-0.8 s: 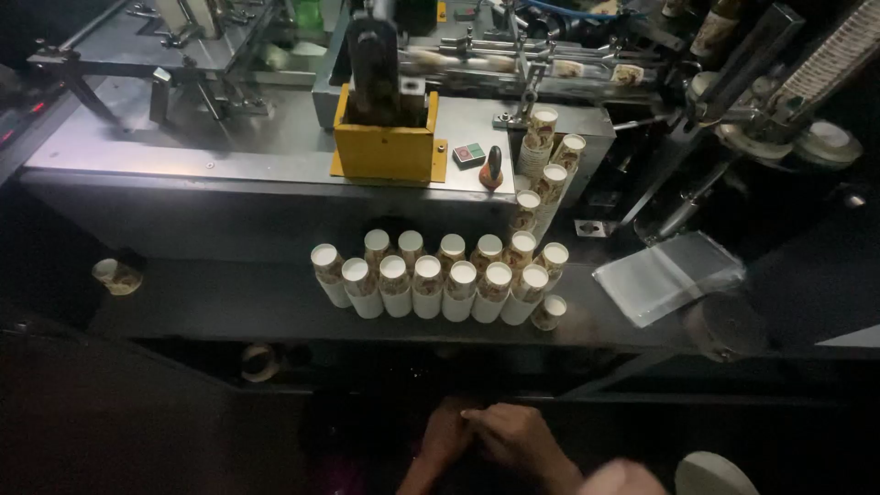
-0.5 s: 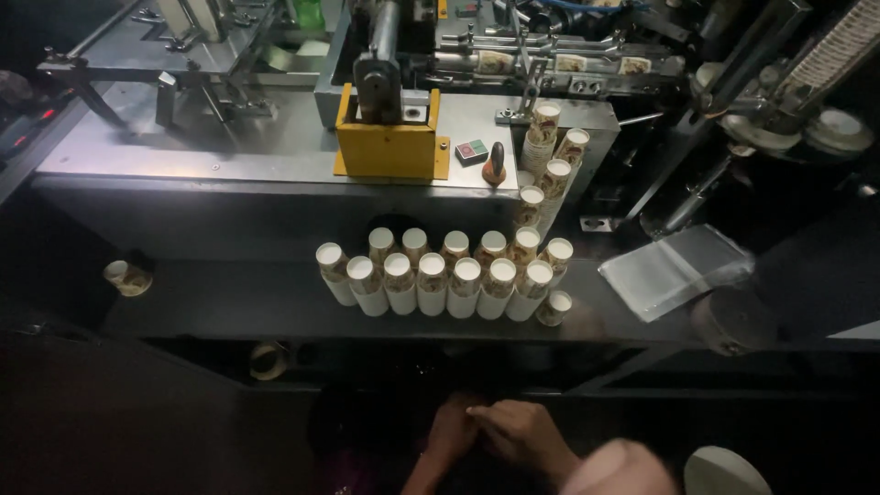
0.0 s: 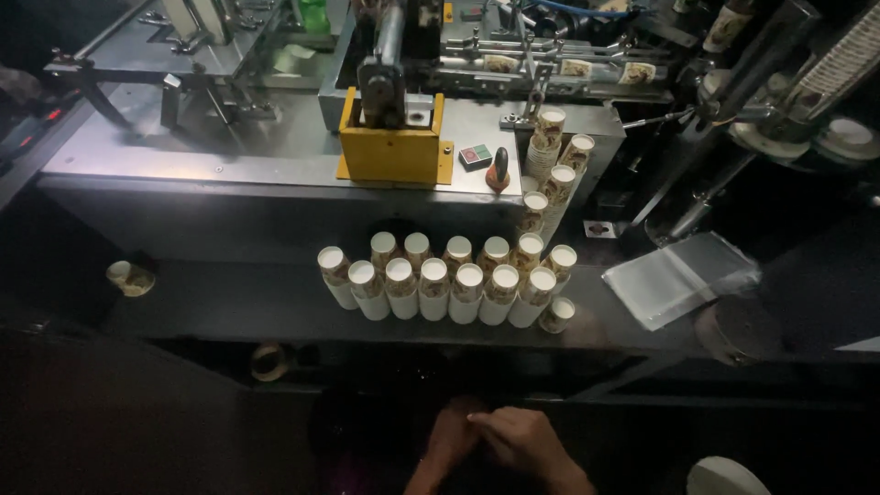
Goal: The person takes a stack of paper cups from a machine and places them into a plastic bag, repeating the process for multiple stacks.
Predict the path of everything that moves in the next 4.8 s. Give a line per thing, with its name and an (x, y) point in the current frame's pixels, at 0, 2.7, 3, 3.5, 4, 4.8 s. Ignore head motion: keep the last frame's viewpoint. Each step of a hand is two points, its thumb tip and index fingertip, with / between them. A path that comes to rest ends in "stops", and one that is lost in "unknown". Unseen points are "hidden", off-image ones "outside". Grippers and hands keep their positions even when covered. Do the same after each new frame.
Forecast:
long stack of paper cups: (839, 66) (874, 9) (569, 201) (551, 400) (606, 412) (543, 423)
left hand: (484, 417)/(480, 419) (653, 158)/outside (602, 170)/(584, 97) (398, 376)/(377, 336) outside/(547, 450) (547, 441)/(537, 393)
right hand: (483, 429)/(474, 417) (792, 80)/(861, 8) (589, 255)/(603, 207) (590, 372)/(587, 335) (643, 386)/(643, 338) (601, 355)/(624, 324)

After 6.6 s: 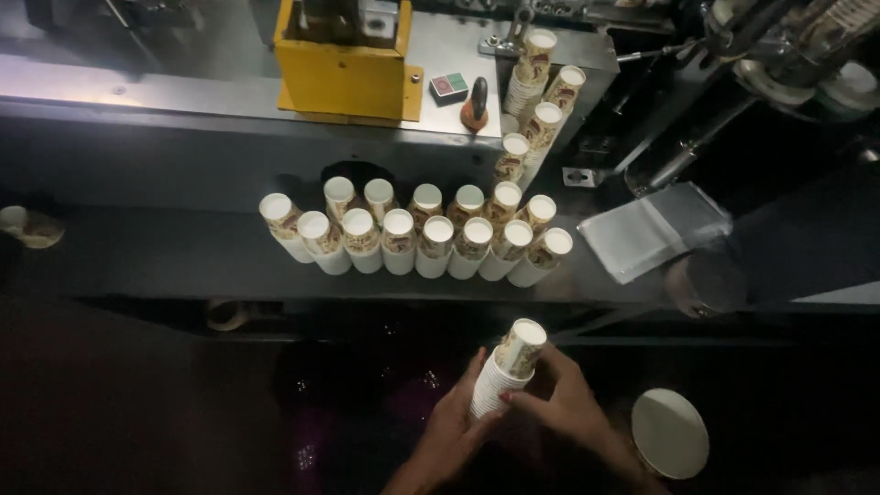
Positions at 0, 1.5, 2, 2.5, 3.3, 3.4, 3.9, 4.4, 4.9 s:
long stack of paper cups: (507, 368) (503, 410) (518, 352) (484, 351) (500, 363) (488, 363) (480, 364) (471, 357) (501, 330)
stack of printed paper cups: hidden (582, 258) (580, 266) (578, 233) (573, 217) stops
stack of printed paper cups: hidden hidden hidden hidden (597, 327) (615, 302) (598, 264) (597, 264) outside
left hand: (504, 410)/(483, 348) (500, 435)/(506, 408) (517, 378)/(511, 343) (487, 373)/(479, 346) (501, 380)/(490, 339) (490, 380)/(482, 347) (483, 381)/(473, 352) (479, 374)/(466, 343) (510, 357)/(504, 317)
right hand: (510, 398)/(514, 347) (574, 270)/(612, 223) (544, 370)/(556, 317) (562, 258)/(573, 240) (533, 362)/(558, 328) (551, 332)/(578, 303) (548, 285)/(572, 255) (578, 269)/(617, 224) (620, 283)/(649, 257)

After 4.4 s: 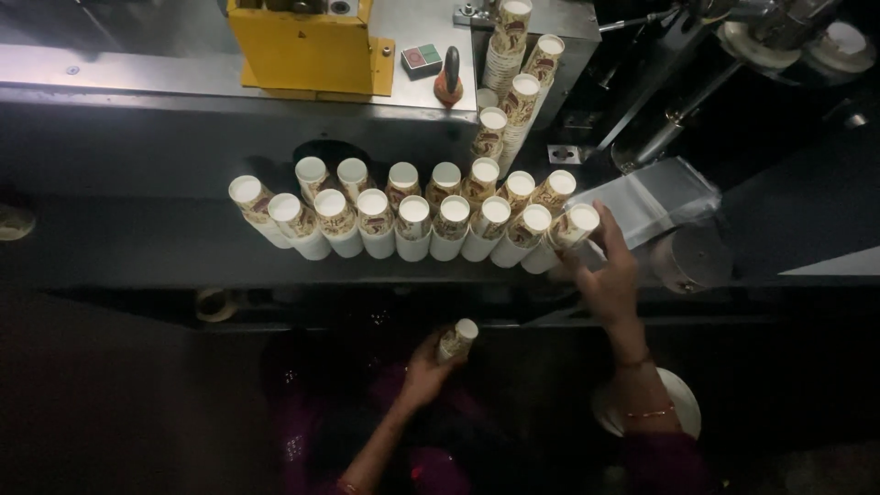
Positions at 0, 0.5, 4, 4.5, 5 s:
long stack of paper cups: (457, 341) (485, 313) (606, 245) stops
long stack of paper cups: hidden hidden outside (718, 36) (491, 336)
left hand: (464, 358)/(452, 328) (493, 340)/(487, 300) unknown
right hand: (559, 248)/(598, 201) (600, 260)/(629, 233) outside unknown

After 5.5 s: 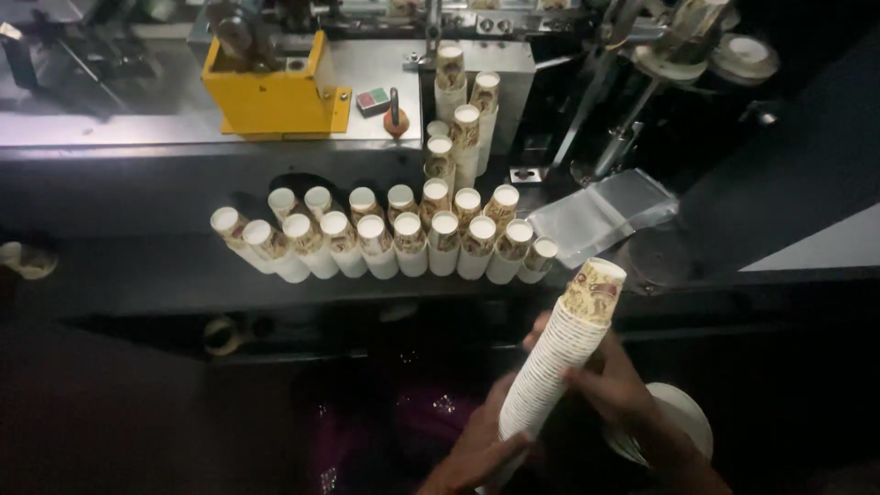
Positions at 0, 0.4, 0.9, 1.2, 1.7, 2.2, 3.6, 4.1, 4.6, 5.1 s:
long stack of paper cups: (557, 357) (528, 407) (508, 404) (505, 403) (498, 409) (505, 398) (516, 475) (506, 417) (472, 357) (495, 341)
stack of printed paper cups: hidden (640, 258) (547, 237) (544, 238) (519, 201) stops
short stack of paper cups: hidden hidden hidden hidden hidden hidden hidden hidden (607, 202) (508, 269)
left hand: (532, 437)/(520, 374) (538, 425)/(531, 372) (521, 414)/(515, 374) (519, 411)/(515, 374) (513, 404)/(491, 349) (509, 418)/(500, 366) outside/(515, 459) (496, 440)/(502, 413) (472, 370)/(473, 354) (492, 365)/(472, 335)
right hand: (563, 371)/(546, 324) (572, 322)/(584, 273) (523, 271)/(548, 232) (530, 265)/(549, 230) (527, 369)/(524, 320) (554, 298)/(575, 255) (511, 272)/(539, 241) (535, 257)/(560, 217) (570, 230)/(600, 193) (514, 335)/(506, 301)

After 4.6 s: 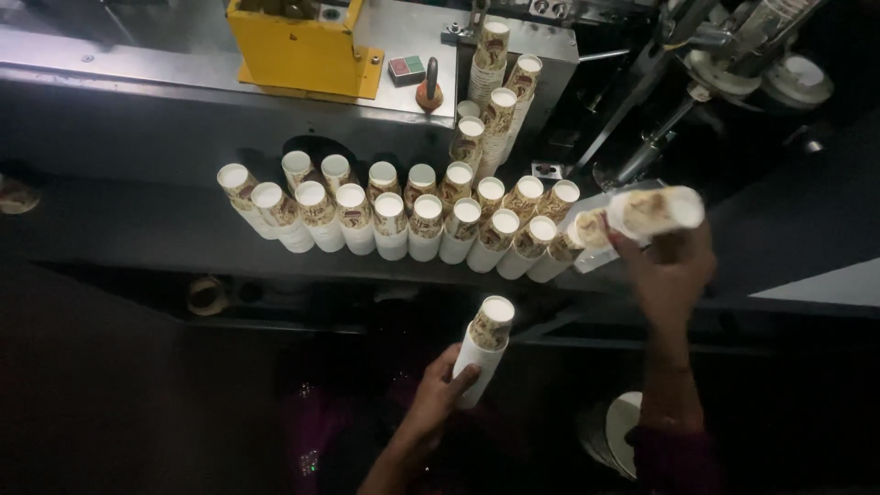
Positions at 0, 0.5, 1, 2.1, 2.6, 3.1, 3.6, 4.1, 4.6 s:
long stack of paper cups: (481, 351) (507, 333) (487, 310) (391, 334) (437, 343) (438, 347) (522, 339) (481, 357) (468, 357)
stack of printed paper cups: (561, 252) (561, 252) (561, 252) (561, 252) (561, 252) (572, 227) (571, 214) stops
stack of printed paper cups: hidden hidden hidden hidden hidden hidden hidden (581, 269) (571, 252)
short stack of paper cups: (655, 212) (535, 266) (477, 282) (446, 308) hidden hidden hidden hidden hidden
left hand: (482, 363)/(482, 347) (500, 361)/(482, 328) (482, 338)/(467, 310) (397, 357)/(370, 335) (429, 374)/(412, 350) (431, 376)/(420, 350) (489, 372)/(478, 341) (485, 377)/(471, 347) (477, 374)/(457, 345)
right hand: (609, 235)/(648, 201) (533, 335)/(527, 299) (533, 304)/(530, 278) (475, 309)/(466, 297) (483, 337)/(493, 311) (556, 262)/(569, 235) (495, 371)/(515, 337) (545, 296)/(574, 267) (554, 274)/(592, 239)

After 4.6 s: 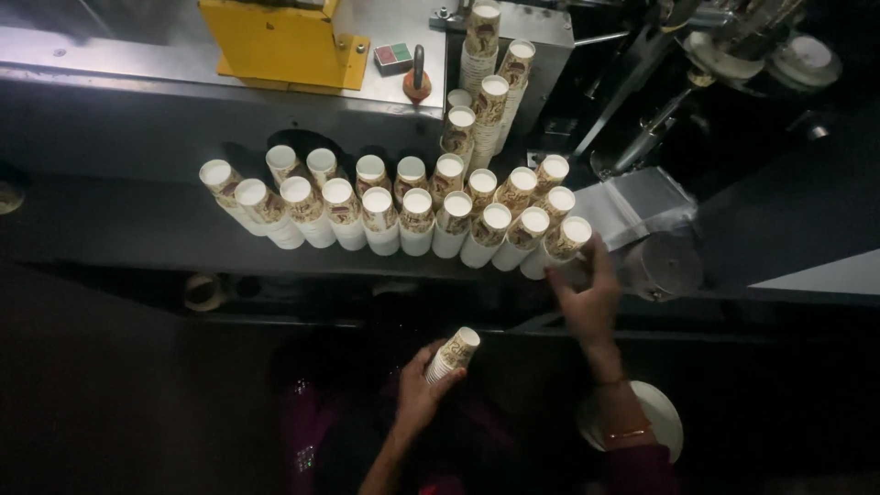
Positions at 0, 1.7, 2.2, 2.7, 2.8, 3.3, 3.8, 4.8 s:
long stack of paper cups: (452, 356) (720, 238) (719, 247) stops
clear plastic bag: hidden hidden hidden (610, 207) (638, 193) (529, 354) (509, 377) (554, 316)
left hand: (465, 371)/(445, 342) outside/(622, 456) unknown
right hand: (542, 268)/(581, 232) (679, 256)/(728, 233) (571, 228)/(576, 223) (605, 209)/(605, 208) (624, 203)/(625, 199) (546, 341)/(543, 330) (526, 349)/(527, 309) (569, 261)/(568, 264)

